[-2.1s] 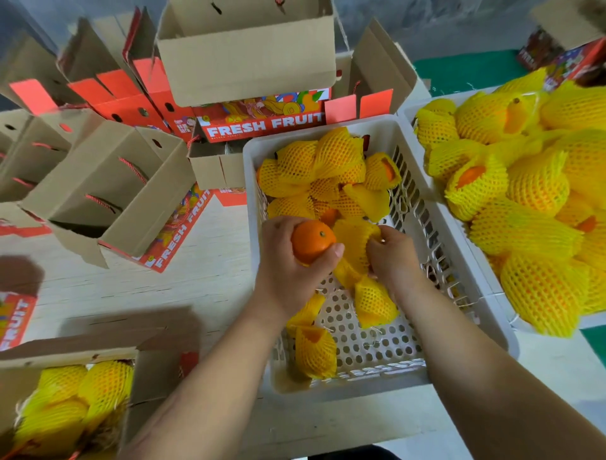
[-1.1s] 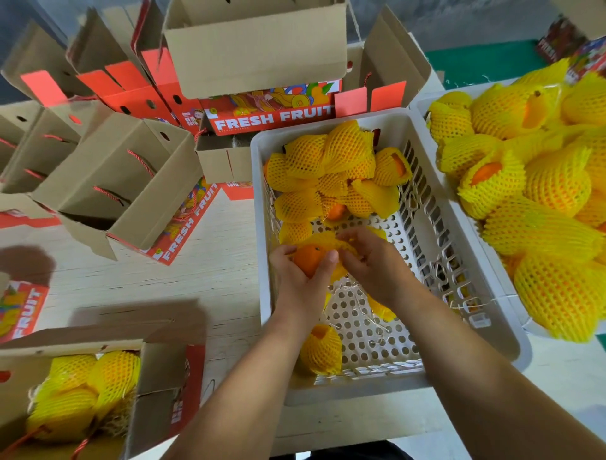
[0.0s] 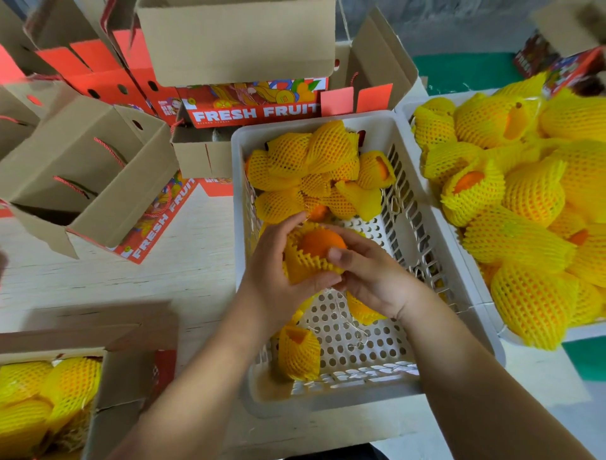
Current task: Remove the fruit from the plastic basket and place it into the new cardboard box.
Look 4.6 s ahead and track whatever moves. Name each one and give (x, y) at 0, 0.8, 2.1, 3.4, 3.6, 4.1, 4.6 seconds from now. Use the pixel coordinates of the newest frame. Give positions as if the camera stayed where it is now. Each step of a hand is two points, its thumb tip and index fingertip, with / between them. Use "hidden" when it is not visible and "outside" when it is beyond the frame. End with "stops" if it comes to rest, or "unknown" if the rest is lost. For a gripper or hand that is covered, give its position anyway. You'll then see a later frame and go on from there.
orange fruit: (318, 248) (320, 274) (213, 254) (45, 387) hidden hidden hidden
yellow foam net sleeve: (305, 263) (322, 274) (213, 251) (46, 383) hidden hidden hidden
fruit in yellow foam net: hidden (344, 240) (311, 240) (60, 401) hidden hidden hidden
fruit in yellow foam net: (365, 306) (365, 306) (365, 306) (365, 306) (365, 306) (355, 295) (315, 286)
left hand: (337, 269)/(307, 215) (329, 246)/(334, 239) (183, 231)/(225, 227) (46, 428)/(73, 406) (28, 399)/(50, 387) (292, 295)/(299, 292) (313, 315)/(315, 236)
right hand: (327, 253)/(314, 231) (307, 286)/(302, 262) (298, 253)/(324, 221) (50, 437)/(81, 410) (23, 424)/(23, 386) (311, 319)/(323, 293) (291, 283)/(299, 244)

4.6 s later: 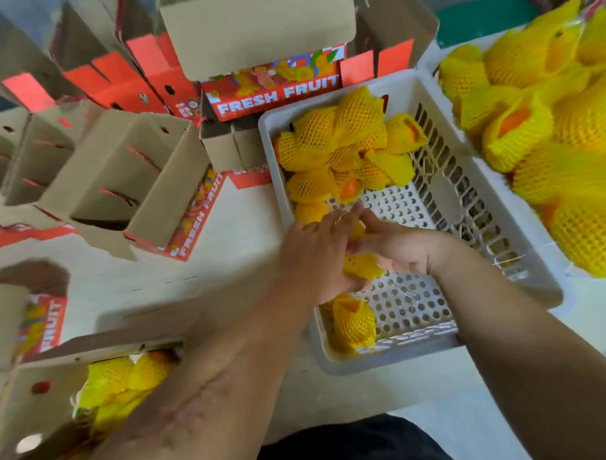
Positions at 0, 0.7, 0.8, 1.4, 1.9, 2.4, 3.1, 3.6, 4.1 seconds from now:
fruit in yellow foam net: (361, 256) (353, 238) (349, 233) (33, 379) (84, 386) (74, 384) stops
fruit in yellow foam net: (353, 322) (362, 317) (359, 281) (7, 427) (87, 403) (49, 415) hidden hidden hidden
left hand: (367, 280)/(358, 204) (360, 262)/(343, 192) (353, 255)/(333, 192) outside (92, 392)/(94, 353) (129, 345)/(147, 337) (341, 218)/(335, 225) (335, 216)/(330, 227) (328, 213)/(334, 213)
right hand: (342, 252)/(340, 217) (356, 330)/(349, 292) (350, 289)/(352, 264) (32, 373)/(53, 362) (86, 394)/(126, 356) (145, 356)/(118, 341) (374, 187)/(396, 162) (367, 186)/(374, 167) (326, 292)/(321, 261)

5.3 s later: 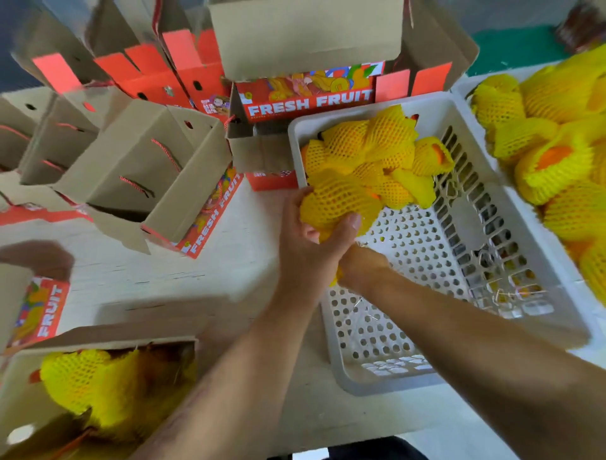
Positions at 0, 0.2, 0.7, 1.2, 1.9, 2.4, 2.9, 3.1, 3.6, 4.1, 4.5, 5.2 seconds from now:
fruit in yellow foam net: (339, 204) (297, 237) (95, 333) (3, 387) (102, 405) (114, 386) (120, 379) (120, 379) hidden hidden hidden hidden
fruit in yellow foam net: (337, 275) (308, 285) (144, 344) (145, 387) (122, 384) (130, 420) hidden hidden hidden hidden hidden hidden
fruit in yellow foam net: (390, 133) (390, 133) (390, 133) (390, 133) (390, 133) (390, 133) (390, 133) (390, 133) (390, 129) (381, 250) (381, 236) (348, 214)
fruit in yellow foam net: (432, 156) (432, 156) (432, 156) (432, 156) (432, 156) (432, 156) (432, 156) (432, 156) (432, 156) (432, 156) (430, 158) (406, 208)
left hand: (354, 218)/(321, 194) (317, 254)/(277, 228) (92, 348)/(123, 293) (3, 389)/(36, 348) (87, 406)/(126, 390) (92, 384)/(120, 378) (222, 370)/(232, 359) (339, 306)/(344, 305) (365, 245)/(365, 206) (399, 265)/(379, 191) (409, 260)/(368, 202) (388, 229)/(340, 194)
right hand: (346, 273)/(337, 254) (347, 289)/(343, 262) (108, 340)/(158, 290) (145, 377)/(149, 326) (113, 415)/(128, 366) (124, 430)/(151, 427) (240, 361)/(239, 346) (343, 312)/(346, 291) (389, 161)/(377, 114) (367, 217)/(360, 246) (419, 182)/(436, 143) (385, 204)/(401, 190)

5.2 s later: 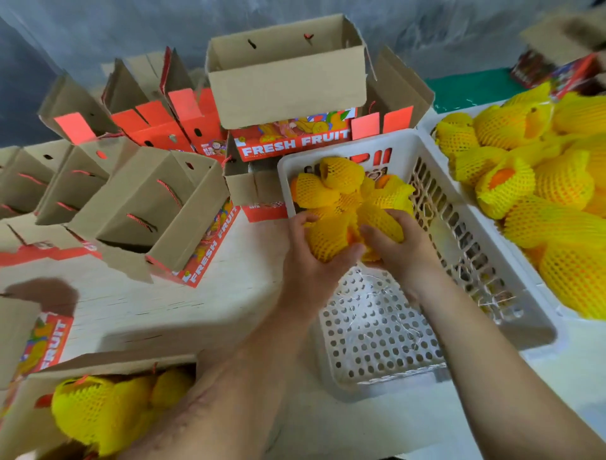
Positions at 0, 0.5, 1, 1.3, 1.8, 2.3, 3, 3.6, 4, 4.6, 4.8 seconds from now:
fruit in yellow foam net: (329, 234) (76, 422) (69, 410) (84, 400) hidden hidden hidden hidden hidden hidden hidden
fruit in yellow foam net: (381, 228) (104, 371) (58, 430) outside outside hidden hidden hidden hidden hidden hidden
fruit in yellow foam net: hidden hidden hidden hidden hidden (389, 229) (374, 241) (357, 225) (356, 227) (353, 241) (352, 246)
orange fruit with sticker: hidden hidden hidden hidden hidden hidden (397, 168) (406, 169) (413, 170) (364, 278) (366, 282)
left hand: (362, 245)/(321, 217) outside/(93, 369) (51, 459)/(80, 432) (62, 447)/(88, 425) (91, 399)/(105, 393) (345, 264)/(349, 266) (379, 263)/(359, 218) (351, 243)/(348, 231) (344, 230)/(343, 241) (353, 228)/(340, 228) (351, 226)/(339, 225)
right hand: (361, 224)/(376, 212) (95, 392)/(114, 352) (62, 436)/(79, 397) outside/(66, 437) (75, 431)/(84, 417) (369, 277)/(372, 262) (354, 229)/(362, 229) (377, 190)/(387, 177) (400, 170)/(417, 152) (362, 297)/(342, 247) (362, 300)/(343, 254)

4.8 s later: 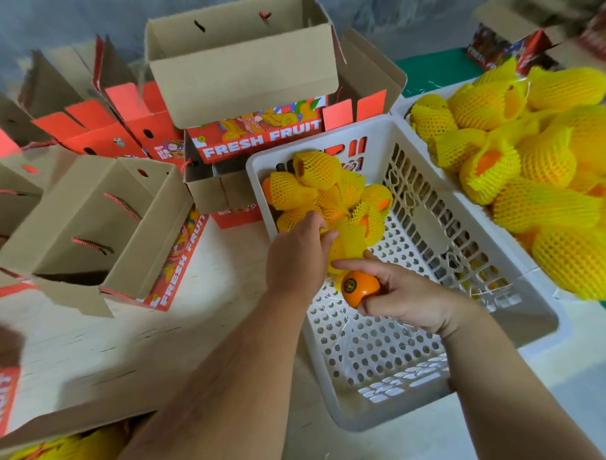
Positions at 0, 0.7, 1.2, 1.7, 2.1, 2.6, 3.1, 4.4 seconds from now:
fruit in yellow foam net: (344, 252) (342, 274) (342, 274) (342, 274) (342, 274) (342, 274) (342, 274) (346, 269)
orange fruit with sticker: (361, 288) (354, 260) (351, 267) (351, 252) (347, 266) (362, 242) (365, 238) (271, 309)
yellow foam net sleeve: (346, 243) (336, 231) (337, 245) (333, 234) (345, 225) (351, 221) (359, 231) (271, 310)
left hand: (337, 227)/(323, 228) (328, 232)/(324, 225) (334, 241)/(328, 237) (331, 234)/(317, 226) (330, 221)/(317, 218) (335, 232)/(330, 227) (342, 243)/(341, 236) (253, 289)/(269, 272)
right hand: (359, 309)/(331, 260) (350, 275)/(335, 237) (348, 283)/(329, 250) (349, 279)/(344, 228) (341, 289)/(337, 236) (350, 242)/(378, 215) (351, 242)/(362, 228) (335, 265)/(336, 236)

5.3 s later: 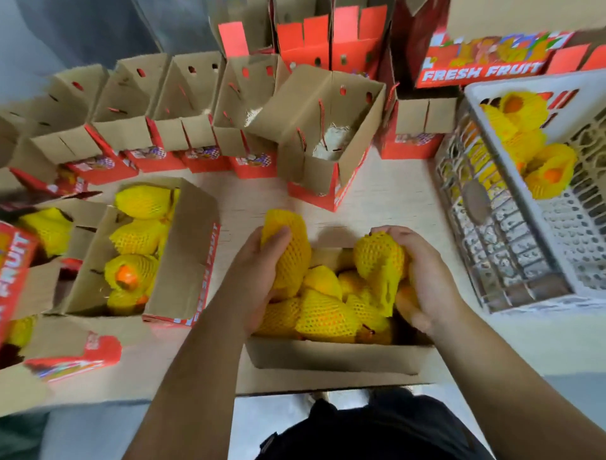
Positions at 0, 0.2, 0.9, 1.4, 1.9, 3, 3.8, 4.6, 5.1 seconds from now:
fruit in yellow foam net: (381, 267) (399, 275) (375, 294) (403, 281) (354, 300) (359, 292) (379, 310) hidden hidden
orange fruit with sticker: (286, 251) (278, 264) (255, 248) (286, 269) (293, 270) (282, 286) (282, 286) hidden hidden
yellow foam net sleeve: (286, 251) (278, 264) (256, 245) (289, 264) (295, 271) (282, 286) (282, 286) hidden hidden
fruit in yellow foam net: (549, 177) (549, 177) (549, 177) (549, 177) (549, 177) (549, 177) (549, 177) (546, 176) (600, 145)
left hand: (291, 226)/(294, 222) (279, 256)/(275, 238) (257, 254)/(251, 246) (298, 277)/(283, 249) (301, 266)/(299, 251) (356, 248)/(359, 248) (381, 248)/(390, 245) (577, 166)/(571, 167) (594, 157)/(573, 130)
right hand: (388, 235)/(372, 232) (409, 245)/(385, 237) (315, 333)/(329, 302) (366, 240)/(383, 235) (348, 280)/(348, 261) (366, 256)/(350, 261) (410, 252)/(404, 240) (537, 195)/(552, 172) outside/(583, 138)

